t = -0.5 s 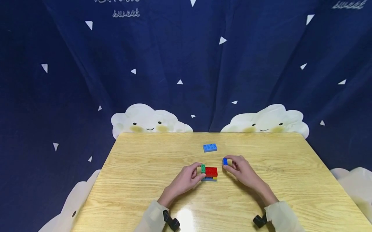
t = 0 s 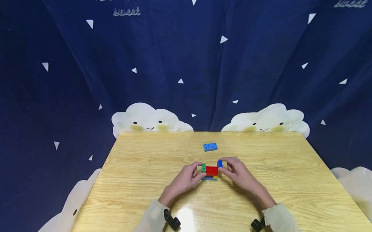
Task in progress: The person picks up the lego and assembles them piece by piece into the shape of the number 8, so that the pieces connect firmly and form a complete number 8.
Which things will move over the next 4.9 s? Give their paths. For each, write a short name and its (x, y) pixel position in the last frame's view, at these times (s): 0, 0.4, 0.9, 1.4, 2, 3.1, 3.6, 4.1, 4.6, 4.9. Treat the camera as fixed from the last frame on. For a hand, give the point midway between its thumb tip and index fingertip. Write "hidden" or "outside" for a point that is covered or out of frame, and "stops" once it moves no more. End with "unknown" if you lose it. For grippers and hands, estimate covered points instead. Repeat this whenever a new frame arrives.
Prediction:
left hand: (207, 170) (207, 169) (207, 169) (207, 169) (208, 169) (208, 170) (203, 159) (206, 148) (209, 148) (206, 150)
right hand: (220, 165) (218, 166) (216, 167) (216, 169) (216, 169) (216, 171) (216, 170) stops

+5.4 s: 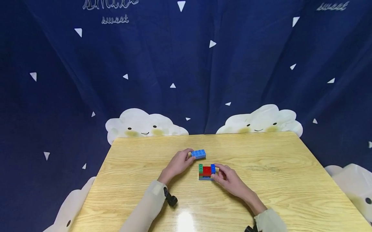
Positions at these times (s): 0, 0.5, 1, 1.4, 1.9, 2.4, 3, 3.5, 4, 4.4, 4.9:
light blue 2x4 lego brick: (199, 154) (201, 154) (202, 158) (204, 164) stops
left hand: (197, 154) (199, 155) (199, 159) (201, 164) (202, 165) (202, 165) (202, 165) (202, 165) (202, 166) (200, 166) (200, 170)

